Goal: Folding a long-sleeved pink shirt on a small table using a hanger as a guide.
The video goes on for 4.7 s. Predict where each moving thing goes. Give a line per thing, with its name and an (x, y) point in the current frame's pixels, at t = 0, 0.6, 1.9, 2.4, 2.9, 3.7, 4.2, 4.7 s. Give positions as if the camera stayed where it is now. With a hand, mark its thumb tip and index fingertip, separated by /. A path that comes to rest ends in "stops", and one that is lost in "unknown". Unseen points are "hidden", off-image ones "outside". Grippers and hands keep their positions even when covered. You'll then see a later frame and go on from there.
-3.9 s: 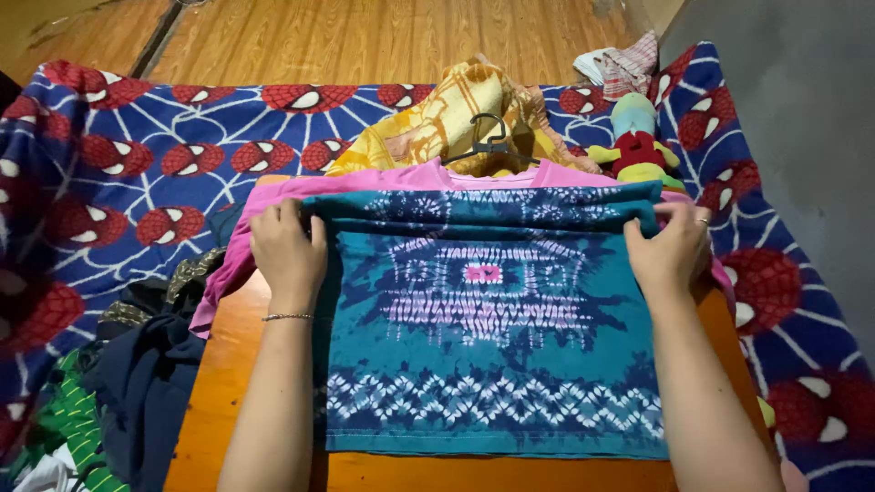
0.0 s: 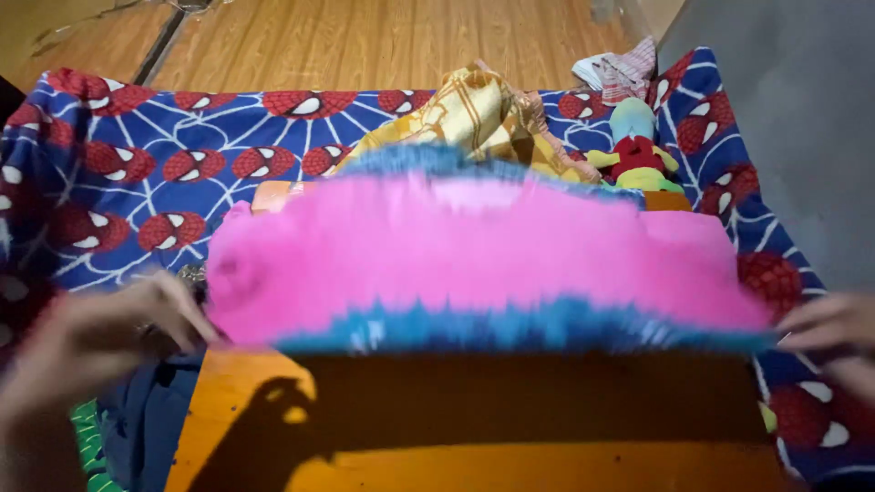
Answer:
pink and teal tie-dye long-sleeved shirt: (479, 267) (478, 310) (480, 370) (481, 379) (483, 397) (484, 398) (483, 394) (479, 372)
black plastic hanger: hidden (478, 185) (484, 247) (483, 250) (482, 269) stops
left hand: (175, 367)/(181, 346) (271, 393)/(260, 385) unknown
right hand: (814, 353)/(792, 341) (698, 410)/(707, 411) (803, 472)/(802, 458) unknown

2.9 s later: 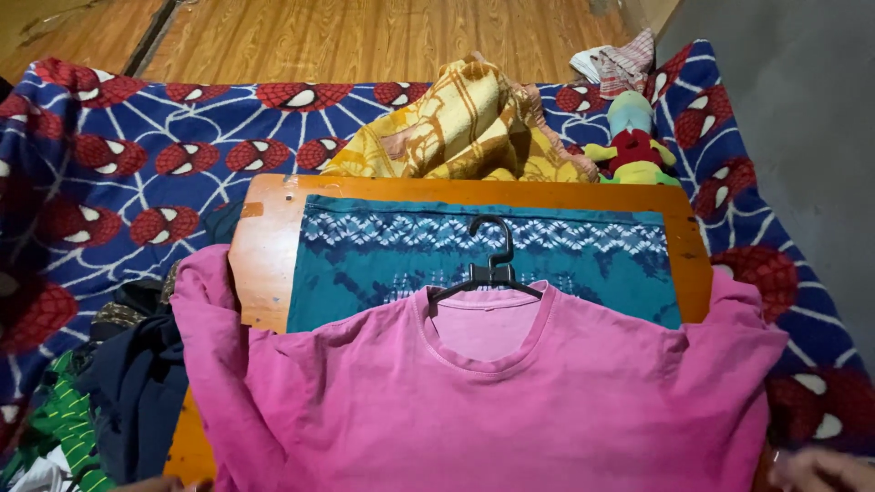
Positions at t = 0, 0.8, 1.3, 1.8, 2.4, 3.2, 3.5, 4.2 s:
pink and teal tie-dye long-sleeved shirt: (481, 390) (482, 391) (482, 386) (478, 365) (475, 364) (476, 362) stops
left hand: (167, 469)/(165, 456) (451, 466)/(418, 384) (348, 403)/(312, 350) (278, 339)/(243, 289) (170, 388)/(175, 383) (173, 344)/(133, 340) (395, 277)/(377, 259) (450, 266)/(436, 245)

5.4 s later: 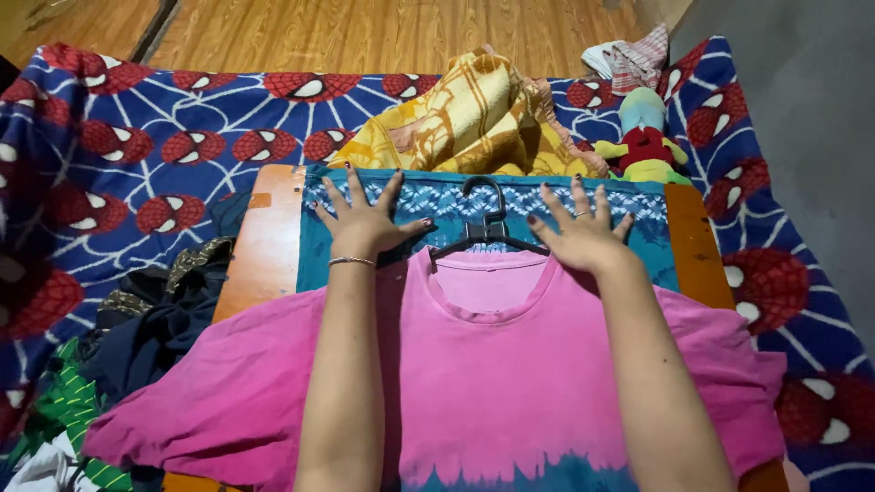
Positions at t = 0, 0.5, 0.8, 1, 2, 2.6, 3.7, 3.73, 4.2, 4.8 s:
pink and teal tie-dye long-sleeved shirt: (481, 355) (481, 354) (480, 354) (482, 357) (484, 355) (481, 357) (476, 365) (476, 365) (475, 369) (446, 263)
black plastic hanger: (485, 231) (485, 231) (485, 231) (485, 231) (485, 231) (485, 231) (485, 231) (485, 231) (493, 250) (446, 153)
left hand: (431, 227)/(399, 176) (407, 216)/(365, 167) (378, 197)/(352, 162) (426, 222)/(410, 215) (426, 224)/(404, 178) (430, 232)/(402, 202) (374, 411)/(348, 338) (372, 411)/(345, 338) (365, 411)/(340, 335) (339, 282)/(318, 223)
right hand: (530, 225)/(543, 189) (582, 211)/(597, 173) (601, 201)/(627, 166) (588, 215)/(589, 195) (558, 217)/(576, 183) (593, 217)/(603, 200) (604, 402)/(606, 343) (609, 403)/(612, 344) (635, 419)/(638, 354) (571, 273)/(575, 227)

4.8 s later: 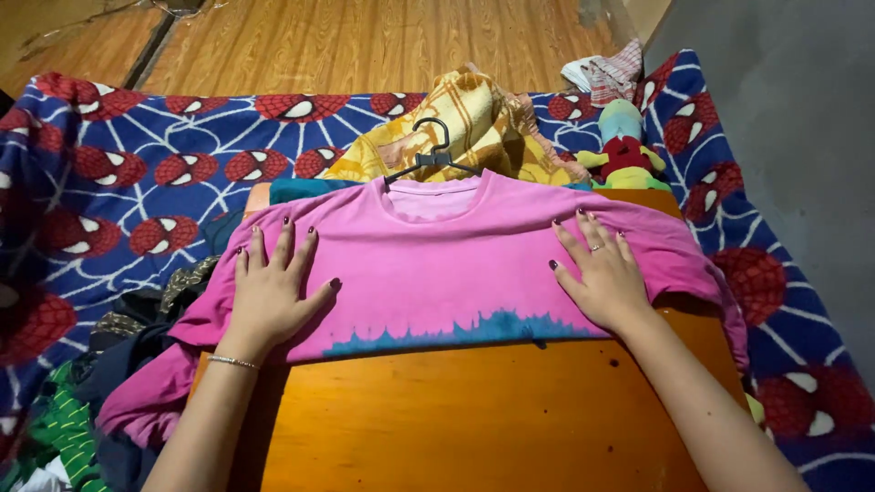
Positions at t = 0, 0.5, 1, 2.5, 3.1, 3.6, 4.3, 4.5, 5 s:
pink and teal tie-dye long-sleeved shirt: (437, 267) (444, 307) (445, 305) (446, 307) (447, 308) (435, 312) stops
black plastic hanger: (433, 160) (447, 194) stops
left hand: (335, 287)/(313, 231) (304, 329)/(288, 275) (446, 358)/(445, 292) (328, 336)/(302, 278) (361, 310)/(396, 282) (312, 334)/(349, 333) (186, 309)/(232, 341) (218, 356)/(227, 342) (280, 292)/(260, 249)
right hand: (556, 271)/(559, 227) (577, 347)/(594, 292) (463, 366)/(466, 300) (780, 346)/(767, 330) (698, 354)/(674, 326) (580, 323)/(584, 300) (580, 326)/(582, 298) (579, 328)/(582, 300) (584, 279)/(596, 237)

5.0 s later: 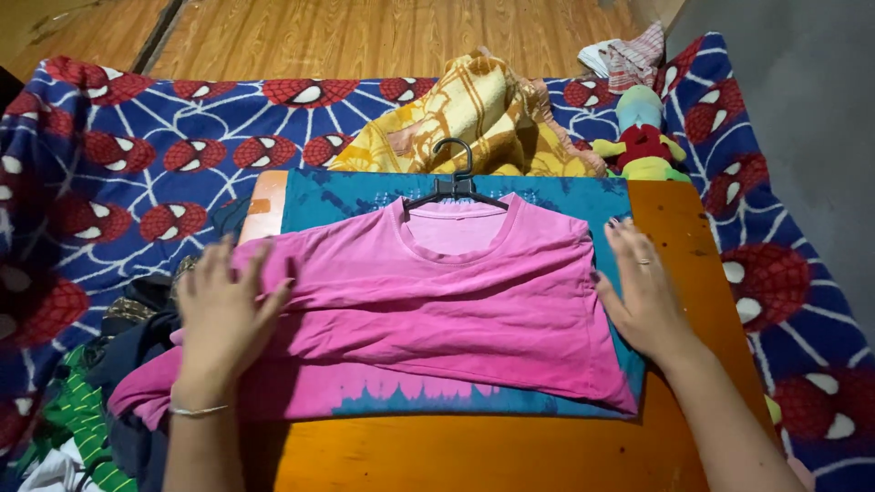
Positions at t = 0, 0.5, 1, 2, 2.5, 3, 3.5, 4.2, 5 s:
pink and teal tie-dye long-sleeved shirt: (440, 303) (447, 310) (468, 293) (474, 284) stops
black plastic hanger: (454, 186) (464, 189) (493, 182) (500, 171) stops
left hand: (285, 284)/(265, 240) (360, 304)/(348, 253) (392, 286)/(382, 235) (233, 309)/(210, 327) (237, 301)/(224, 307) (241, 303)/(227, 303) (216, 273)/(201, 293) (165, 244)/(188, 245) (230, 272)/(152, 222)
right hand: (598, 276)/(611, 231) (589, 295)/(610, 241) (619, 283)/(638, 235) (621, 276)/(640, 226) (621, 276)/(640, 228) (622, 276)/(640, 229) (621, 276)/(640, 229) (621, 276)/(639, 227) (577, 318)/(590, 292)

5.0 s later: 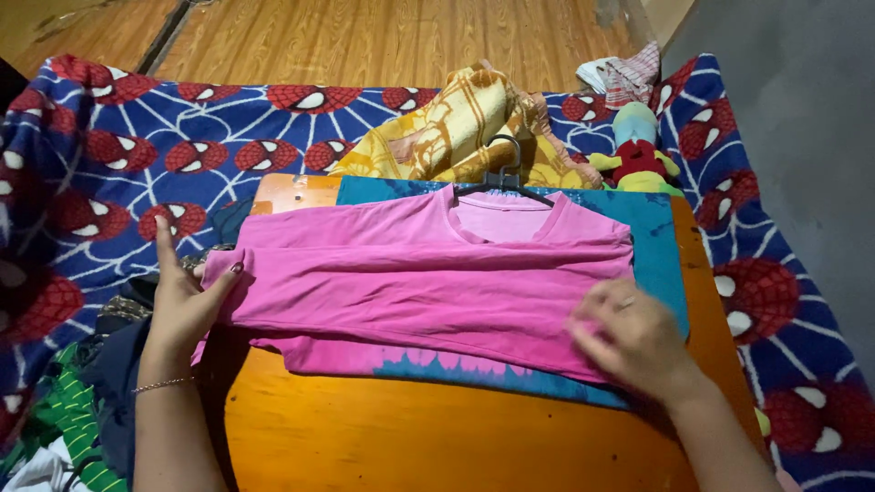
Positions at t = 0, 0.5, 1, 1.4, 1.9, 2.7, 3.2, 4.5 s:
left hand: (233, 272)/(158, 221) (221, 267)/(163, 221) (211, 260)/(213, 238) (206, 260)/(218, 244) (159, 254)/(176, 254) (181, 259)/(200, 257) (181, 257)/(194, 251) (182, 256)/(180, 252)
right hand: (576, 326)/(589, 301) (569, 377)/(570, 362) (571, 390)/(571, 370) (582, 391)/(582, 385) (561, 318)/(561, 265) (594, 244)/(592, 238) (592, 252)/(587, 238) (549, 247)/(547, 239)

